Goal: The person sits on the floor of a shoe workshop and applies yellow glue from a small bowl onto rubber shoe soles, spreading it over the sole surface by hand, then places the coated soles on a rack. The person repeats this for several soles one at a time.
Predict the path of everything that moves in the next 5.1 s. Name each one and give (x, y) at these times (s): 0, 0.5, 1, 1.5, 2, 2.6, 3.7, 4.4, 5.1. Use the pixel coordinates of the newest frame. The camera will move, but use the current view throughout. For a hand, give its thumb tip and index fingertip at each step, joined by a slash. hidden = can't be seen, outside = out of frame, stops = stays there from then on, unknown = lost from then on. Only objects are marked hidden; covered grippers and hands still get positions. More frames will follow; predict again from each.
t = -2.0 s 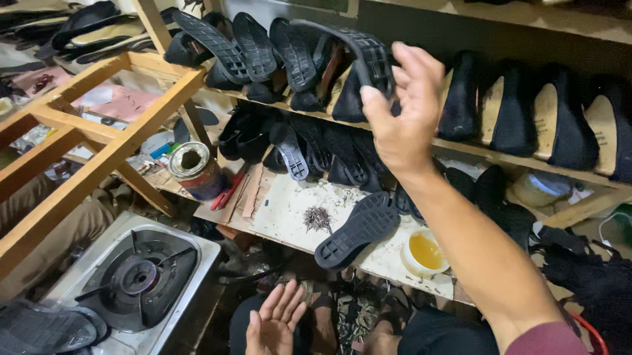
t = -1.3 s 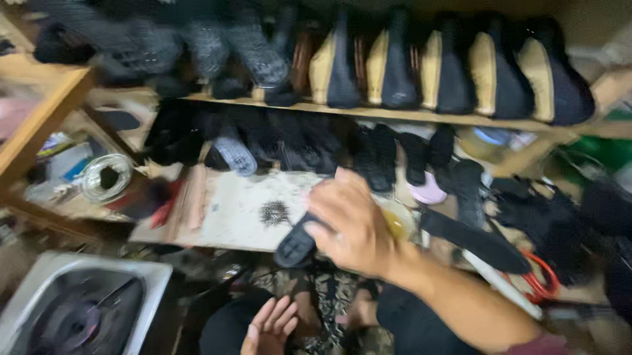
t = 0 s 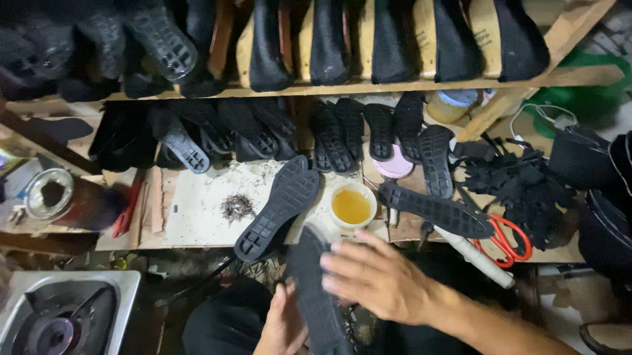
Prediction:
black rubber sole with grid pattern: (316, 291) (284, 291) (296, 291) (302, 291) (303, 265) (300, 272) (283, 284) (299, 294) (305, 293)
left hand: (282, 284)/(321, 273) (288, 285)/(298, 276) (301, 270)/(314, 253) (302, 274)/(315, 254) (314, 280)/(319, 254) (308, 284)/(313, 246) (299, 290)/(313, 266) (308, 286)/(309, 256) (316, 286)/(314, 249)
right hand: (348, 287)/(334, 272) (346, 226)/(353, 207) (337, 282)/(315, 273) (346, 269)/(323, 266) (341, 273)/(327, 252) (343, 267)/(323, 265) (353, 249)/(348, 205) (351, 220)/(361, 211) (344, 263)/(323, 255)

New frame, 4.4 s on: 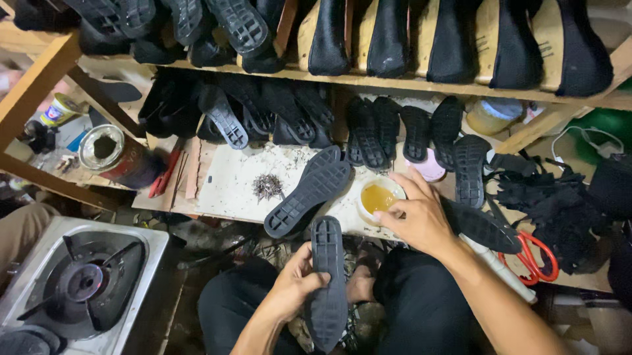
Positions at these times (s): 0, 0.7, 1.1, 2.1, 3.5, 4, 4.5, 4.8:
black rubber sole with grid pattern: (327, 283) (335, 282) (330, 274) (318, 235) (316, 292) (326, 276) (320, 250) (313, 247)
left hand: (328, 278)/(331, 250) (338, 279)/(339, 244) (332, 279)/(333, 243) (327, 260)/(320, 215) (269, 268)/(321, 246) (269, 254)/(332, 231) (263, 231)/(320, 203) (256, 233)/(304, 200)
right hand: (378, 221)/(389, 213) (368, 262)/(349, 250) (381, 226)/(385, 215) (369, 268)/(351, 263) (377, 222)/(387, 227) (349, 270)/(338, 247) (326, 300)/(320, 266) (324, 298)/(319, 266)

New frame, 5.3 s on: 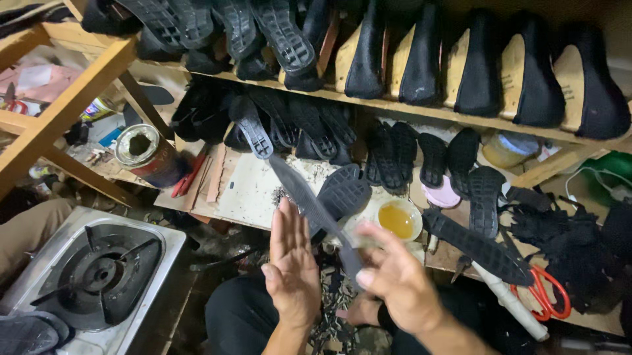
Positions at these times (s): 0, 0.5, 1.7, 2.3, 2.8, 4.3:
black rubber sole with grid pattern: (316, 212) (351, 17) (347, 63) stops
black rubber sole with grid pattern: (478, 248) (478, 248) (478, 248) (478, 248) (501, 252) (344, 281)
black rubber sole with grid pattern: (336, 197) (336, 197) (335, 204) (331, 217) (332, 207) (332, 207)
left hand: (264, 261)/(277, 207) (264, 285)/(289, 243) (329, 223)/(320, 204) (352, 229)/(345, 199) (367, 275)/(364, 250) (330, 280)/(342, 276)
right hand: (364, 277)/(355, 228) (363, 77)/(382, 21) (382, 246)/(391, 217) (395, 257)/(406, 245) (435, 246)/(440, 215) (375, 284)/(357, 271)

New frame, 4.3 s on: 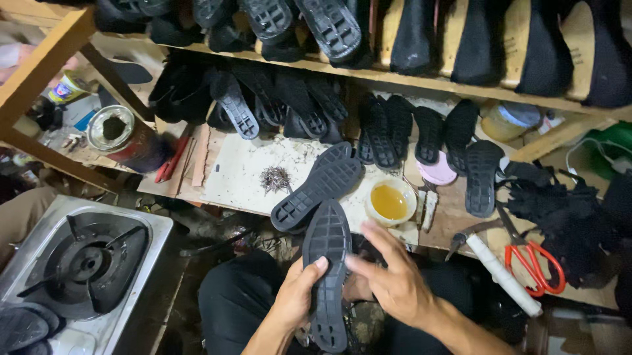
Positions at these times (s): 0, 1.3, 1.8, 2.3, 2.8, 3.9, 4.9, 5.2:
black rubber sole with grid pattern: (327, 274) (336, 258) (321, 242) (319, 242) (329, 236) (350, 285) (332, 279) (341, 283)
left hand: (323, 262)/(336, 257) (336, 286)/(345, 251) (325, 267)/(331, 241) (321, 272)/(324, 235) (330, 261)/(335, 225) (345, 291)/(360, 263) (333, 263)/(338, 238) (343, 267)/(351, 238)
right hand: (369, 266)/(351, 253) (369, 275)/(349, 256) (377, 243)/(366, 238) (383, 228)/(393, 223) (370, 273)/(357, 273) (371, 254)/(361, 214) (385, 232)/(393, 227) (374, 258)/(359, 242)

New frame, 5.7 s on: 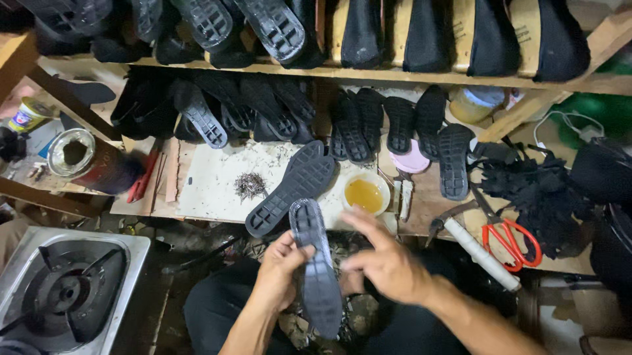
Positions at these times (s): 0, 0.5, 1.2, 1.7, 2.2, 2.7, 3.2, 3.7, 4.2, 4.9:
black rubber sole with grid pattern: (316, 266) (317, 268) (310, 241) (304, 223) (296, 224) (309, 290) (304, 290) (316, 285) (304, 285) (310, 266)
left hand: (312, 249)/(315, 234) (321, 280)/(325, 247) (317, 257)/(315, 221) (318, 248)/(305, 207) (318, 244)/(299, 204) (267, 260)/(311, 244) (242, 264)/(307, 239) (255, 255)/(324, 233) (237, 257)/(307, 228) (245, 240)/(315, 215)
right hand: (362, 260)/(342, 260) (359, 246)/(348, 233) (353, 264)/(332, 265) (354, 266)/(333, 259) (360, 260)/(339, 259) (364, 246)/(346, 209) (359, 214)/(368, 202) (322, 286)/(315, 254) (348, 236)/(352, 219) (333, 274)/(314, 246)

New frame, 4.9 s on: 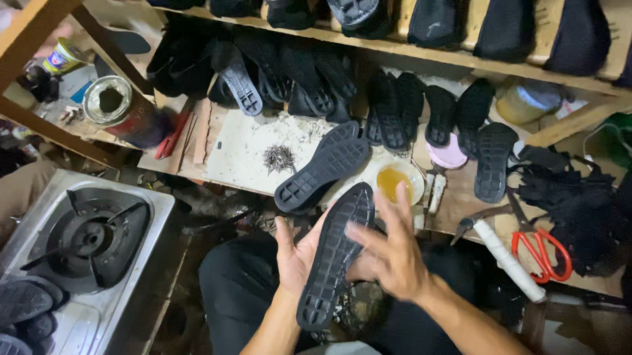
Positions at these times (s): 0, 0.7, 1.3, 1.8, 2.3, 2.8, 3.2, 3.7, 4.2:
black rubber sole with grid pattern: (336, 254) (342, 241) (326, 201) outside outside stops
black rubber sole with grid pattern: (322, 171) (322, 171) (322, 171) (322, 171) (325, 167) (315, 166) (311, 224) (339, 258) (346, 262)
left hand: (274, 218)/(347, 203) (285, 200)/(349, 184) (251, 209)/(277, 154) (282, 160)/(304, 90) (318, 186)/(308, 160) (320, 181)/(297, 143) (321, 243)/(319, 227) (335, 244)/(345, 226) (338, 252)/(351, 231)
right hand: (361, 267)/(342, 235) (358, 243)/(350, 215) (361, 258)/(374, 212) (433, 32)/outside (417, 113)/(442, 67) (419, 206)/(425, 183) (378, 221)/(392, 194) (390, 245)/(380, 224) (389, 240)/(369, 228)

